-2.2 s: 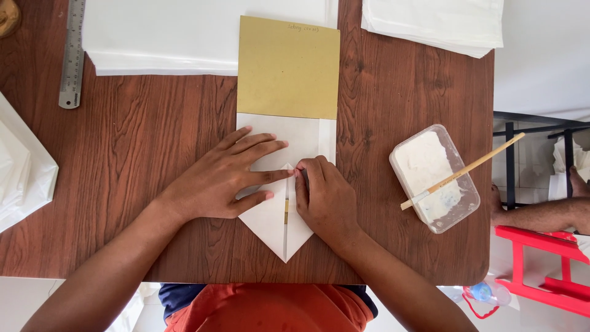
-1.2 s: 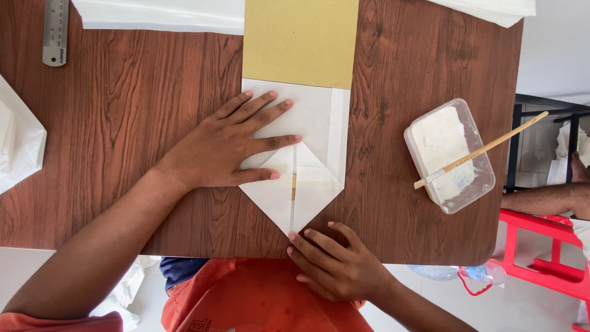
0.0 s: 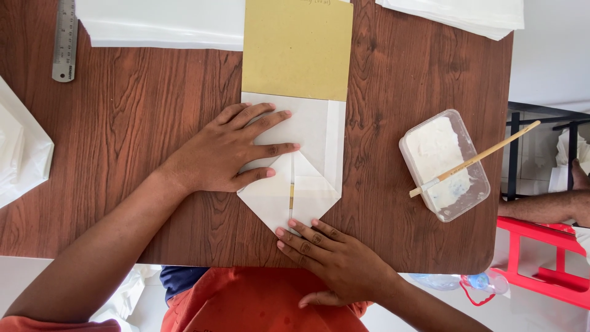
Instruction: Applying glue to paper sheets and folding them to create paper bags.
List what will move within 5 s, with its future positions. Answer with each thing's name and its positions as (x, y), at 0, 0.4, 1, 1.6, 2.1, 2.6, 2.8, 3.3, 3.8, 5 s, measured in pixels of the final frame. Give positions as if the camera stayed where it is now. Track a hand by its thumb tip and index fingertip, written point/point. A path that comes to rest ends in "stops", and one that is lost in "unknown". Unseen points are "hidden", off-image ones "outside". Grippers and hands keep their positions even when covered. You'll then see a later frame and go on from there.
wooden glue brush: (476, 159) (476, 159) (476, 159) (476, 159) (473, 163) (499, 157) (489, 157) (462, 158) (479, 155) (479, 155)
left hand: (274, 173)/(300, 147) (275, 175)/(299, 148) (274, 175)/(298, 147) (275, 174)/(298, 146) (279, 169)/(306, 144) (283, 164)/(306, 140) (284, 163)/(307, 139) (283, 165)/(305, 139) (281, 171)/(284, 148) (258, 173)/(254, 175)
right hand: (296, 305)/(279, 242) (285, 281)/(281, 206) (296, 311)/(289, 243) (318, 295)/(316, 244) (515, 143)/(481, 160) (528, 132)/(510, 149) (524, 130)/(504, 148) (494, 132)/(478, 153) (330, 190)/(336, 173) (309, 172)/(309, 171)

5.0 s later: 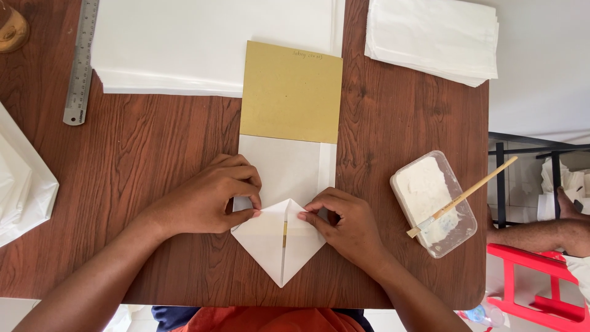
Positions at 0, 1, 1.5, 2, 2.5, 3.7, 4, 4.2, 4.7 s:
left hand: (255, 214)/(252, 215) (253, 212)/(256, 211) (253, 216)/(254, 216) (258, 216)/(252, 218) (256, 212)/(257, 214) (253, 210)/(259, 210) (254, 212)/(263, 211) (262, 213)/(268, 212) (266, 213)/(265, 217)
right hand: (304, 212)/(304, 210) (305, 210)/(303, 207) (282, 197)/(281, 197) (289, 203)/(294, 188) (309, 212)/(310, 211) (310, 210)/(306, 211) stops

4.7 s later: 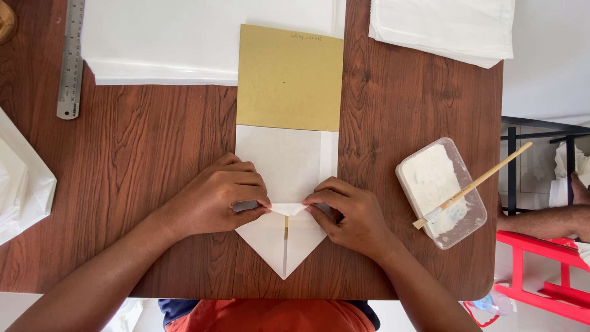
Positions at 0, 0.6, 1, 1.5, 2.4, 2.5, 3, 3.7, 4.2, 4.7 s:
left hand: (266, 207)/(265, 210) (266, 209)/(268, 209) (260, 212)/(266, 207) (255, 214)/(265, 210) (277, 231)/(262, 210) (271, 225)/(261, 211) (258, 208)/(253, 212) (269, 221)/(261, 212) (265, 213)/(256, 211) (257, 209)/(260, 188)
right hand: (310, 204)/(306, 204) (299, 210)/(301, 212) (293, 220)/(288, 221) (285, 223)/(293, 229) (287, 247)/(295, 247) (296, 230)/(298, 228) (303, 203)/(291, 199) (307, 214)/(288, 232) (309, 196)/(312, 167) (298, 224)/(268, 227)

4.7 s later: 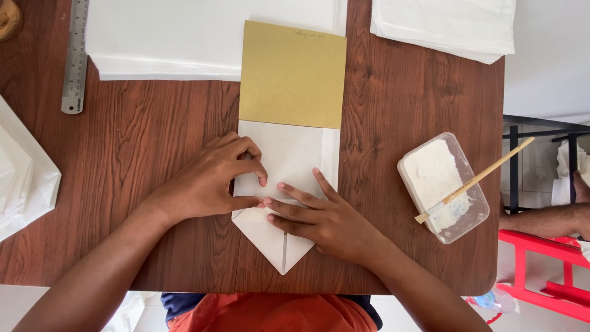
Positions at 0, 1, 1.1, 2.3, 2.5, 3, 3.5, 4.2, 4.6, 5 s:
wooden glue brush: (475, 180) (475, 180) (475, 180) (475, 180) (475, 180) (475, 180) (475, 180) (554, 177) outside outside
left hand: (259, 203)/(262, 182) (257, 217)/(267, 189) (262, 198)/(267, 190) (275, 180)/(278, 175) (274, 187)/(278, 178) (267, 206)/(286, 179) (271, 203)/(295, 174) (264, 194)/(286, 171) (261, 199)/(277, 169) (260, 199)/(277, 169)
right hand: (300, 218)/(271, 221) (321, 218)/(305, 220) (319, 206)/(303, 201) (310, 206)/(297, 185) (310, 206)/(297, 181) (311, 206)/(300, 185) (562, 166)/(524, 180) (584, 165)/(560, 173) outside/(557, 206) outside/(570, 209)

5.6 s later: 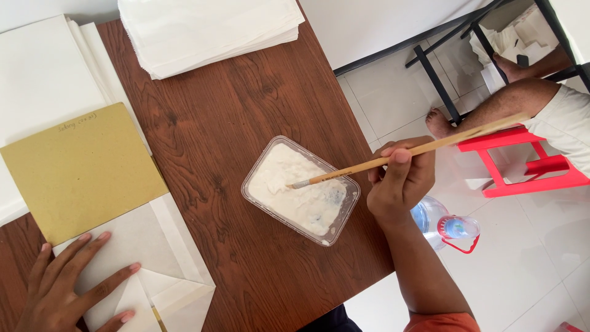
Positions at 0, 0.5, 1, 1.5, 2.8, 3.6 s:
wooden glue brush: (406, 153) (413, 147) (392, 147) (173, 294) (197, 320) (196, 331)
left hand: (131, 308)/(130, 267) (131, 311)/(130, 268) (132, 315)/(131, 270) outside/(133, 270) outside/(125, 269) outside/(125, 269)
right hand: (405, 150)/(390, 154) (430, 139)/(408, 144) (443, 127)/(424, 132) (186, 289)/(209, 259) outside/(234, 315) outside/(229, 323)

